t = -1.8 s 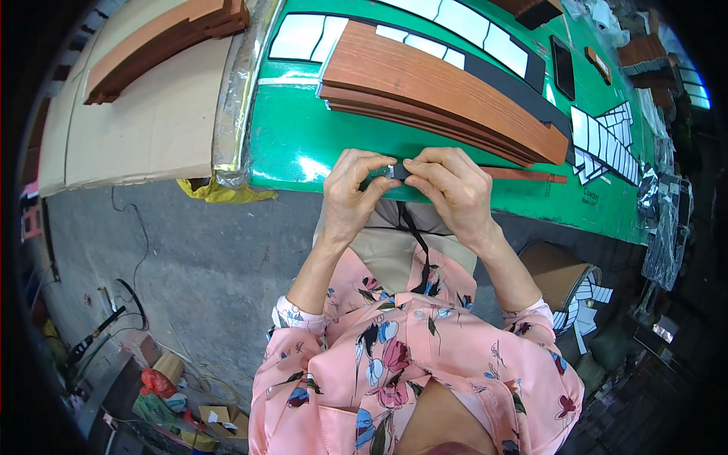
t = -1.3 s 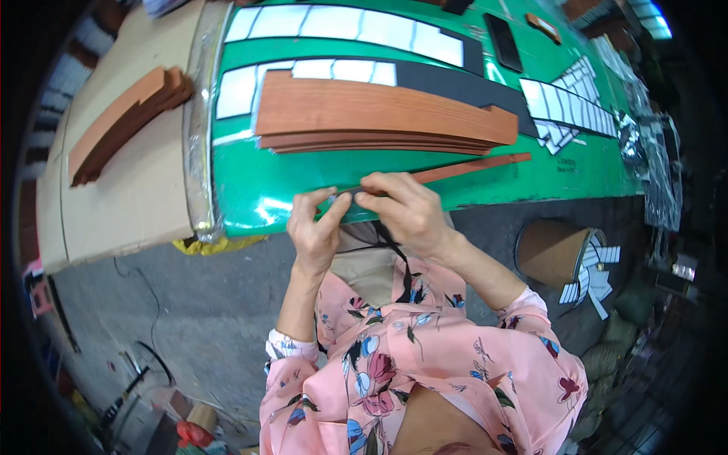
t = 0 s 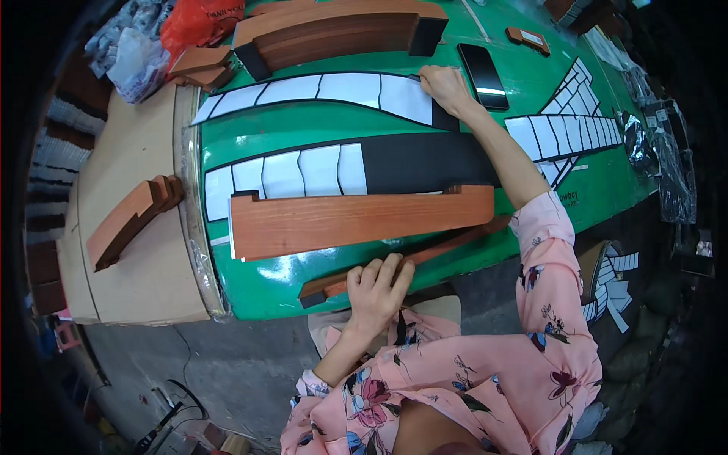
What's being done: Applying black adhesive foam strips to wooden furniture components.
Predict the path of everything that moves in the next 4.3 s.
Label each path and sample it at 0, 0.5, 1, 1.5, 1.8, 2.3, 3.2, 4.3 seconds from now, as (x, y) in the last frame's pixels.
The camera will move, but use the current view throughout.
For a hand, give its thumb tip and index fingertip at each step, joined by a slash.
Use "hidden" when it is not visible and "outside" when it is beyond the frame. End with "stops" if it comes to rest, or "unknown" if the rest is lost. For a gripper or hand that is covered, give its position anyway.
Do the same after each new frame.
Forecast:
curved notched wooden board: (419, 256) (395, 261) (362, 274) (363, 272) (362, 272) (366, 272) stops
black foam strip: (313, 299) (281, 301) (257, 309) stops
black foam strip: (433, 97) (483, 104) (471, 250) (449, 249) (447, 249) (449, 249) (453, 248) (455, 249)
left hand: (401, 278)/(407, 262) (365, 278)/(376, 265) (430, 269)/(432, 251) (437, 259)/(434, 249) (436, 259)/(433, 249) (436, 257)/(438, 246) (439, 258)/(439, 251) (442, 256)/(441, 245)
right hand: (427, 79)/(424, 78) (495, 114)/(480, 100) (476, 257)/(472, 242) (459, 255)/(459, 244) (458, 254)/(458, 243) (459, 256)/(459, 241) (465, 252)/(467, 242) (468, 253)/(472, 244)

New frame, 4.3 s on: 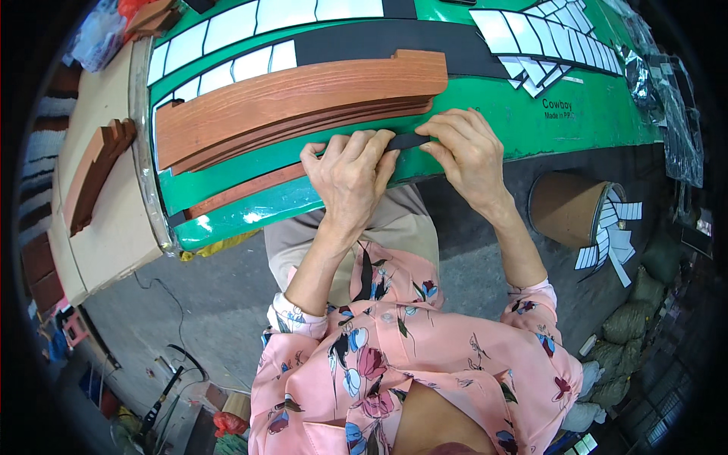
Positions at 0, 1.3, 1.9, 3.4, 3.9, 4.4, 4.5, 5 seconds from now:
curved notched wooden board: (298, 172) (299, 174) (299, 170) (320, 110) (318, 114) (324, 100) (317, 93) (259, 112)
curved notched wooden board: (84, 171) (84, 171) (84, 171) (86, 181) (180, 248) (240, 264) (262, 231) (311, 171)
black foam strip: (176, 218) (177, 219) (188, 213) (191, 99) (200, 129) (208, 119) (204, 106) (167, 128)
black foam strip: (407, 141) (410, 146) (420, 137) (441, 71) hidden hidden hidden hidden
left hand: (391, 152)/(388, 136) (385, 159)/(404, 138) (215, 233)/(186, 231) (99, 180)/(89, 150) (199, 260)/(172, 212) (294, 260)/(295, 215) (329, 232)/(340, 191) (391, 171)/(401, 138)
right hand: (426, 147)/(428, 133) (428, 156)/(423, 128) (428, 156)/(435, 121) (514, 85)/(509, 72) (408, 12)/(399, 4) (346, 122)/(295, 74) (342, 113)/(293, 66) (281, 139)/(249, 53)

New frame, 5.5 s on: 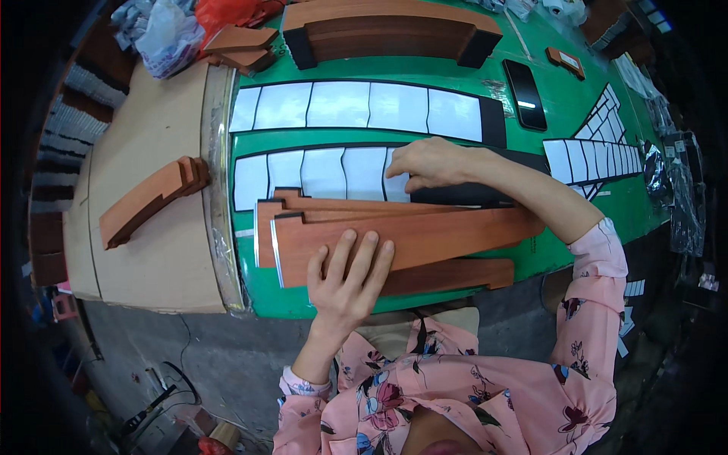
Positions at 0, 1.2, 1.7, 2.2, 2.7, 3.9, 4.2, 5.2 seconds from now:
curved notched wooden board: (427, 279) (427, 279) (427, 279) (427, 279) (427, 279) (427, 279) (409, 277) (394, 291)
black foam strip: hidden (405, 165) (408, 163) (407, 163) (408, 166) (477, 287) (457, 285) (496, 276)
left hand: (376, 262)/(385, 245) (370, 267)/(385, 253) (379, 264)/(388, 248) (373, 262)/(384, 247) (372, 264)/(385, 248) (298, 297)/(283, 284) (324, 293)/(315, 272) (322, 311)/(301, 297)
right hand: (409, 191)/(393, 178) (432, 189)/(410, 185) (430, 188)/(416, 182) (431, 191)/(409, 182) (433, 191)/(413, 182) (484, 285)/(472, 271) (463, 290)/(461, 271) (493, 286)/(498, 267)

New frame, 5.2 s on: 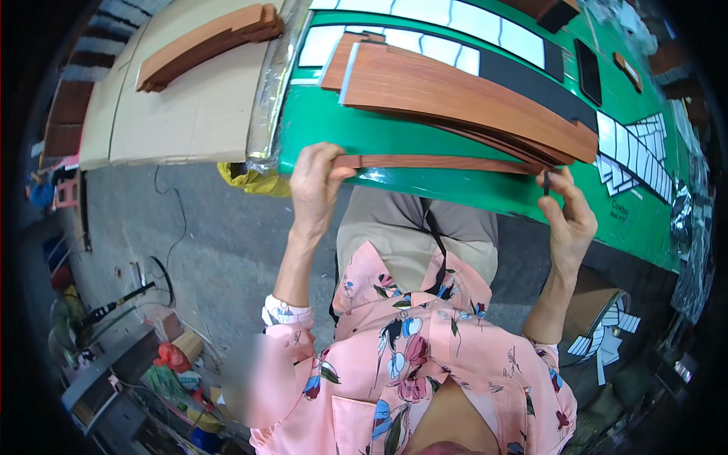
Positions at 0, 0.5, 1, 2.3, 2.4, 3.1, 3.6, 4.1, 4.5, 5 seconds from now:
curved notched wooden board: (444, 163) (493, 171) (488, 168) (484, 169) (485, 168) (484, 169) (485, 175) (480, 170) (490, 175) (489, 176)
black foam strip: (546, 182) (396, 162) (392, 159) (389, 165) (388, 166) (381, 170) (381, 174) (366, 162) (375, 153) (374, 152)
left hand: (356, 169)/(338, 150) (379, 169)/(372, 150) (382, 168)/(376, 149) (383, 173)/(380, 151) (383, 175)/(379, 151) (381, 180)/(378, 160) (375, 185)/(383, 173) (366, 169)/(383, 157) (372, 164)/(391, 149) (372, 150)/(368, 131)
right hand: (541, 192)/(549, 174) (400, 176)/(398, 154) (395, 174)/(394, 152) (401, 172)/(404, 153) (402, 176)/(404, 155) (398, 176)/(399, 161) (397, 190)/(397, 169) (581, 89)/(576, 74) (559, 81)/(540, 66) (556, 85)/(545, 67)

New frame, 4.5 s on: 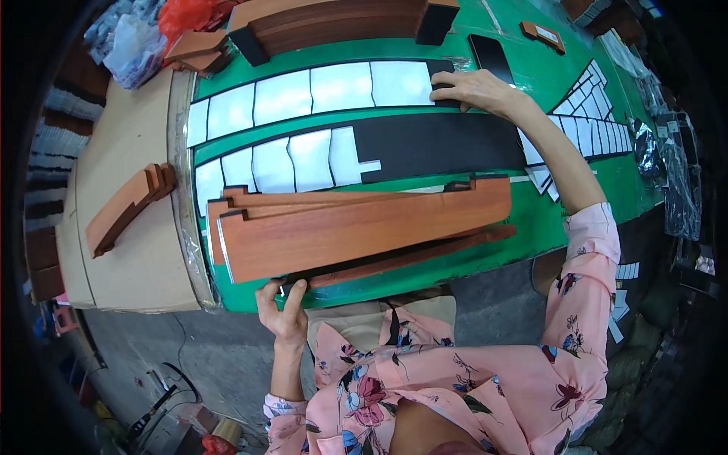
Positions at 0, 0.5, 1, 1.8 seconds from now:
black foam strip: (432, 81) (443, 77) (440, 78) (501, 65)
left hand: (295, 289)/(300, 280) (290, 275)/(279, 264) (294, 287)/(297, 278) (296, 290)/(299, 277)
right hand: (464, 100)/(437, 94) (463, 104)/(444, 91) (458, 109)/(442, 84) (507, 75)/(505, 55)

